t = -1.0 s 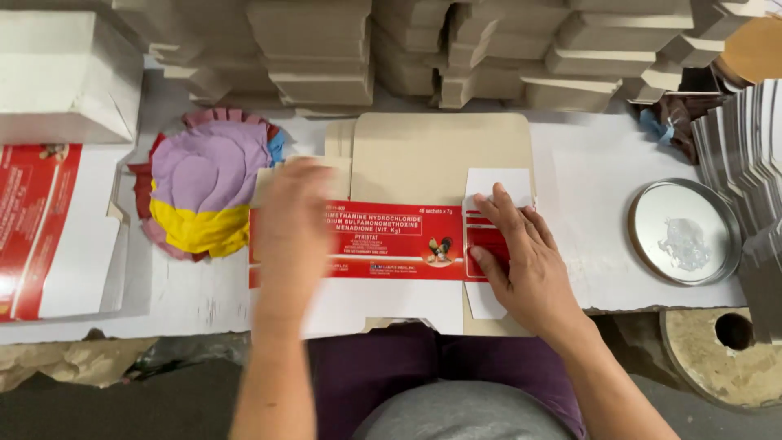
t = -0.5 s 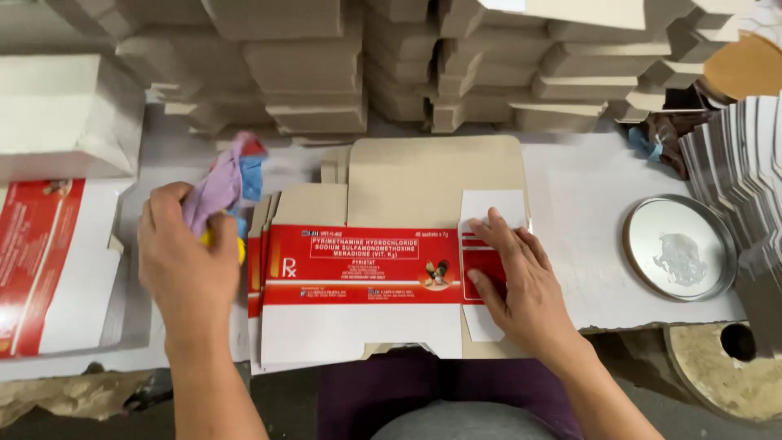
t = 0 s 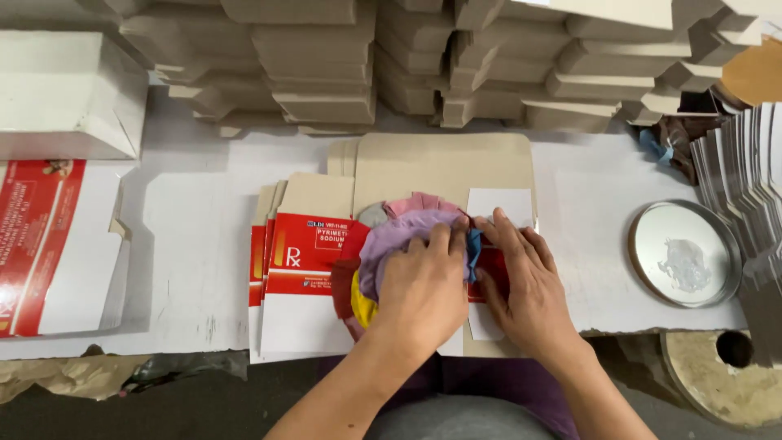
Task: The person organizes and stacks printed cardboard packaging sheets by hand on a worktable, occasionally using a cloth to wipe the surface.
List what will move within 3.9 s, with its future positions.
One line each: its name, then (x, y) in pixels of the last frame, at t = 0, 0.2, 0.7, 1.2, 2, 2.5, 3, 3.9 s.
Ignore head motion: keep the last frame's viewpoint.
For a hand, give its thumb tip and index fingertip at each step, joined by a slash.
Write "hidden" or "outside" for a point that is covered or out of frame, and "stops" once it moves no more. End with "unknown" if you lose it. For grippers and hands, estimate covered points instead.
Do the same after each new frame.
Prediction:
multicolored cloth pad: (406, 259) (406, 259) (416, 279) (421, 270) (179, 186) (221, 196) stops
red and white printed carton sheet: (401, 247) (401, 247) (401, 247) (401, 247) (401, 247) (401, 247) (401, 247) (474, 155)
left hand: (459, 277)/(458, 221) (457, 277)/(457, 226) (461, 268)/(453, 239) (469, 265)/(460, 224) (279, 259)/(266, 191) (460, 288)/(459, 247) (470, 295)/(456, 234) (352, 251)/(339, 224)
right hand: (484, 271)/(500, 209) (491, 269)/(498, 210) (487, 270)/(498, 212) (484, 270)/(501, 211) (465, 284)/(506, 207) (450, 310)/(503, 210) (590, 24)/(584, 7) (466, 271)/(508, 236)

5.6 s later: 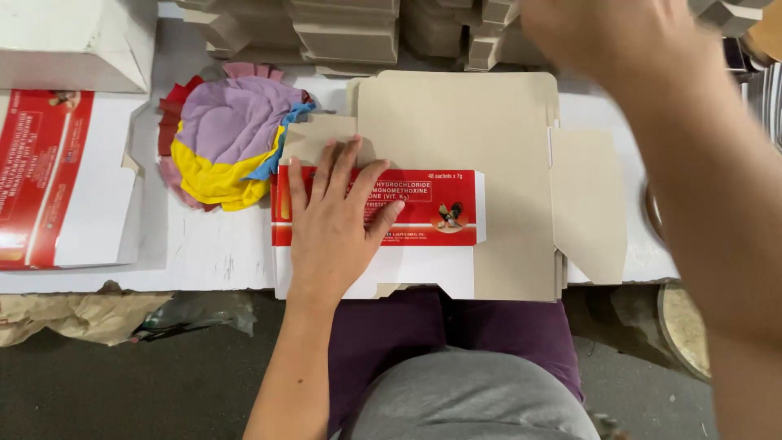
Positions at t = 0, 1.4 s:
left hand: (401, 203)/(382, 162) (469, 189)/(456, 168)

